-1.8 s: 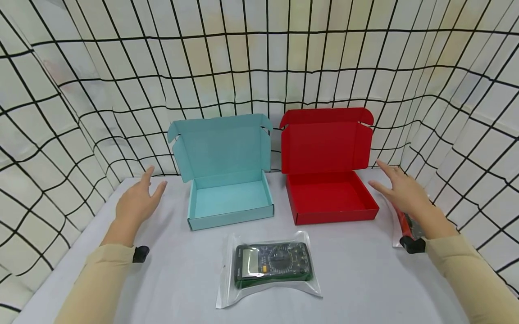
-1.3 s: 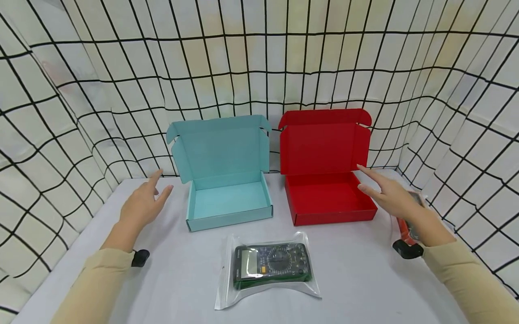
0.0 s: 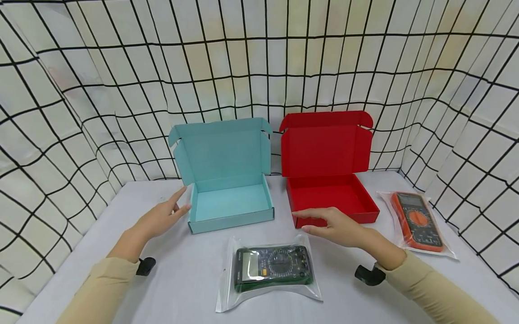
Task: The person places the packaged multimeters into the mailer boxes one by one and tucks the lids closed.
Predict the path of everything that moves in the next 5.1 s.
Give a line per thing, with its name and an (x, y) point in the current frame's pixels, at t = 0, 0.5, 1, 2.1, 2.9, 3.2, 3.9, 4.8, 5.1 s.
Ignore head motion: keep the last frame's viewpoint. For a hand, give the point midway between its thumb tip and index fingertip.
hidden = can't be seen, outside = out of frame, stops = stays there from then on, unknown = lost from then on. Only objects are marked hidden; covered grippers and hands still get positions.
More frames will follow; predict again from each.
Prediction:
green multimeter in clear bag: (272, 267) (272, 267) (272, 267) (271, 269) (268, 260) (267, 254) (263, 232) (254, 211) (251, 207)
left hand: (181, 196) (184, 203) (186, 208) stops
right hand: (289, 221) (269, 247) (258, 265) (255, 271) (254, 264) (254, 258) (253, 236) (245, 214) (241, 212)

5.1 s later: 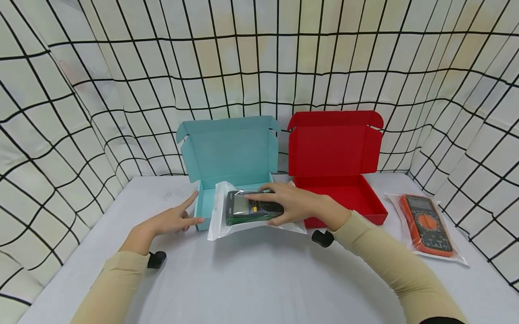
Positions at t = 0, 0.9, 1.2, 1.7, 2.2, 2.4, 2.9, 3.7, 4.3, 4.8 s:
green multimeter in clear bag: (258, 206) (249, 198) (247, 196) (244, 193) (241, 190) (240, 190) (240, 191) (235, 194) (238, 198) (240, 200)
right hand: (248, 210) (239, 200) (236, 197) (234, 194) (231, 192) unknown

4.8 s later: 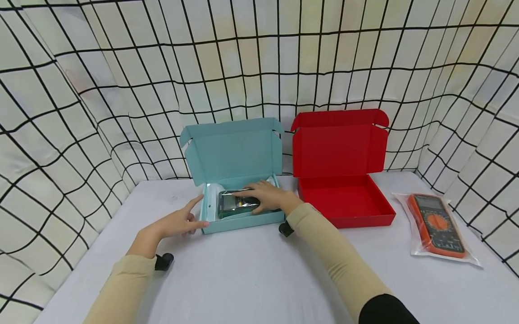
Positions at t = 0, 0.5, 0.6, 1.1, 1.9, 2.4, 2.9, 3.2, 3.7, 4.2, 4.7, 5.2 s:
left hand: (198, 209) (198, 209) (198, 209) (198, 209) (198, 208) (198, 202) (195, 175) (186, 161) (170, 156) (174, 155) stops
right hand: (232, 204) (231, 204) (231, 204) (230, 204) (239, 200) (244, 194) (253, 173) (263, 160) (271, 151) stops

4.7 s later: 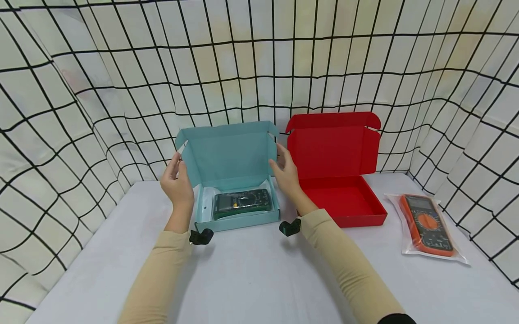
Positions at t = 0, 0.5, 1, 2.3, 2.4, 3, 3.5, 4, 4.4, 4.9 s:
left hand: (171, 156) (171, 156) (172, 159) (178, 167) (179, 167) (179, 166) (178, 167) (180, 165) stops
right hand: (264, 151) (264, 154) (264, 158) (263, 166) stops

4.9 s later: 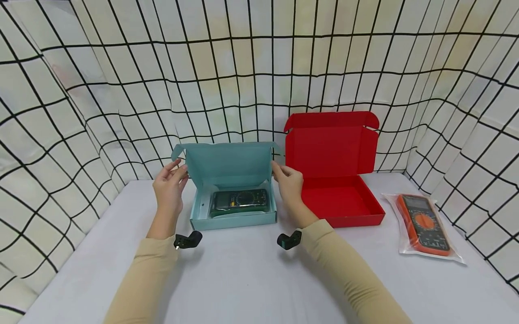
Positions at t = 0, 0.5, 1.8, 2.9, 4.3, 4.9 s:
left hand: (176, 162) (175, 166) (165, 154) (176, 165) (180, 186) (181, 193)
right hand: (263, 163) (262, 164) (270, 154) (264, 160) (265, 180) (263, 187)

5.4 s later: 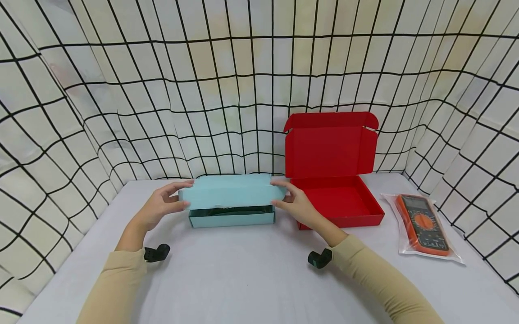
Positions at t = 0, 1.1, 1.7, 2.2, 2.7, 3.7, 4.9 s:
left hand: (183, 196) (190, 203) (193, 207) (200, 205) (201, 207) unknown
right hand: (262, 191) (257, 204) (257, 209) (256, 211) (256, 214) (255, 215) (265, 223)

